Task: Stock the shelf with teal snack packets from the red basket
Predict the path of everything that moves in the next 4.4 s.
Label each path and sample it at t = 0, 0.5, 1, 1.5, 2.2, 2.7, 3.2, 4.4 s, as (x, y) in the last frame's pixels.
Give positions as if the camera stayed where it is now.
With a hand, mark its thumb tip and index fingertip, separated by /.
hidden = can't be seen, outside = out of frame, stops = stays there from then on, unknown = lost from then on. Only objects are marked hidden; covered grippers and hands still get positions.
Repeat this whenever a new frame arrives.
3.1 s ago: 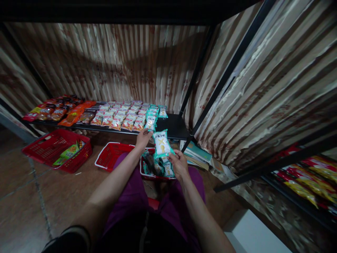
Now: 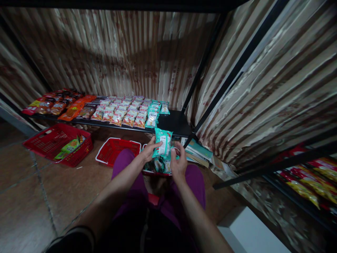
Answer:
teal snack packet: (163, 143) (167, 151) (165, 154) (161, 143) (160, 142) (169, 138) stops
left hand: (164, 144)/(162, 138) (165, 152)/(166, 143) (163, 138)/(161, 141) (154, 130)/(153, 132) (155, 128)/(154, 130) (165, 142)/(163, 142) (165, 146)/(165, 144) (164, 150)/(164, 143)
right hand: (172, 149)/(175, 142) (175, 139)/(178, 141) (173, 140)/(175, 142) (170, 148)/(167, 150) (161, 153)/(164, 155) (166, 149)/(169, 150) (166, 151)/(169, 151) (168, 150)/(172, 139)

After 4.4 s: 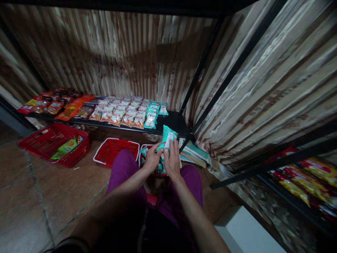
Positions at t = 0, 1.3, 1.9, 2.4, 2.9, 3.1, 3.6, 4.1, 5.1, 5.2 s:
teal snack packet: (168, 139) (166, 144) (165, 145) (167, 136) (169, 119) (169, 116) (167, 114) (166, 113) stops
left hand: (163, 150)/(163, 143) (163, 151)/(160, 144) (161, 152)/(159, 144) (164, 142)/(162, 135) (166, 125)/(164, 120) (166, 122)/(164, 117) (165, 119)/(163, 115) (164, 118)/(162, 114) stops
right hand: (167, 150)/(171, 140) (171, 150)/(171, 147) (167, 153)/(169, 151) (169, 143)/(170, 142) (171, 123)/(172, 123) (171, 120)/(172, 120) (169, 117)/(170, 117) (168, 116)/(169, 116) (169, 115)/(170, 113) (169, 115)/(170, 113)

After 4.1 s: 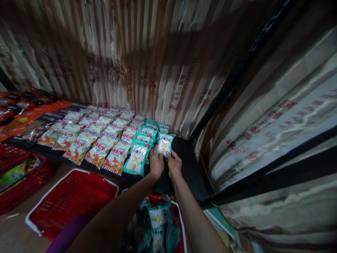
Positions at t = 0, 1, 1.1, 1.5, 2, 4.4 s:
teal snack packet: (164, 145) (165, 140) (165, 140) (165, 140) (164, 140) (157, 152)
teal snack packet: (160, 216) (160, 216) (160, 216) (160, 216) (160, 216) (141, 222)
right hand: (167, 151)/(169, 148) (168, 147)/(171, 142) (168, 147)/(171, 143) (167, 147)/(172, 142) (167, 147)/(171, 143) (149, 227)/(149, 225)

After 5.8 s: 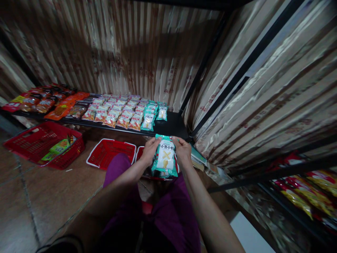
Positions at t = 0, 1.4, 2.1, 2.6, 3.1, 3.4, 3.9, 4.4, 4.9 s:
teal snack packet: (165, 156) (161, 140) (163, 140) (163, 141) (163, 139) (164, 140) (168, 146) (166, 149) (163, 152)
left hand: (162, 139)/(163, 141) (160, 139)/(159, 137) (163, 139)/(161, 140) (161, 142)/(159, 139) (163, 146)/(160, 141) (163, 146)/(162, 141) (162, 149)/(166, 142) (163, 143)/(164, 143) (164, 139)/(162, 143)
right hand: (172, 138)/(171, 138) (167, 149)/(167, 145) (165, 151)/(166, 144) (164, 153)/(172, 137) (165, 156)/(166, 138) (166, 151)/(169, 137) (167, 153)/(169, 141) (171, 156)/(167, 144) (166, 155)/(165, 148)

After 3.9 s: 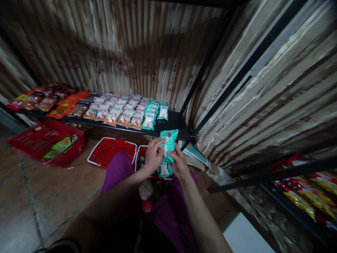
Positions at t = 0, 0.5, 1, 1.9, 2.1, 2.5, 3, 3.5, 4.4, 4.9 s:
teal snack packet: (168, 145) (166, 149) (163, 151) (165, 150) (164, 150) (159, 142) (163, 147) (160, 148) (156, 151) (158, 153)
left hand: (162, 148)/(166, 141) (163, 142)/(164, 143) (164, 138)/(162, 142) (164, 146)/(162, 142) (164, 144)/(162, 143) (158, 138)/(155, 137) (158, 139)/(155, 138) (155, 133)/(153, 136) (158, 135)/(157, 139) (165, 137)/(164, 140)
right hand: (167, 152)/(169, 140) (172, 155)/(167, 144) (166, 154)/(165, 147) (169, 152)/(169, 148) (170, 152)/(168, 147) (164, 157)/(166, 155) (163, 159)/(168, 164) (161, 162)/(166, 166) (167, 162)/(167, 158) (162, 150)/(162, 145)

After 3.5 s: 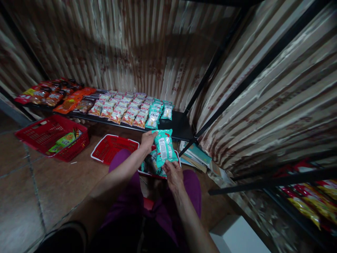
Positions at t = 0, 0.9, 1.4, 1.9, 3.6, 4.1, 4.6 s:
teal snack packet: (165, 147) (161, 150) (163, 152) (173, 145) (170, 147) (164, 148) (168, 144)
left hand: (161, 132)/(158, 135) (163, 134)/(162, 138) (170, 137)/(170, 140) unknown
right hand: (166, 161)/(170, 165) (172, 161)/(171, 158) (168, 149)/(167, 144) (178, 144)/(177, 144) (177, 147)/(175, 145) (177, 148)/(174, 145) unknown

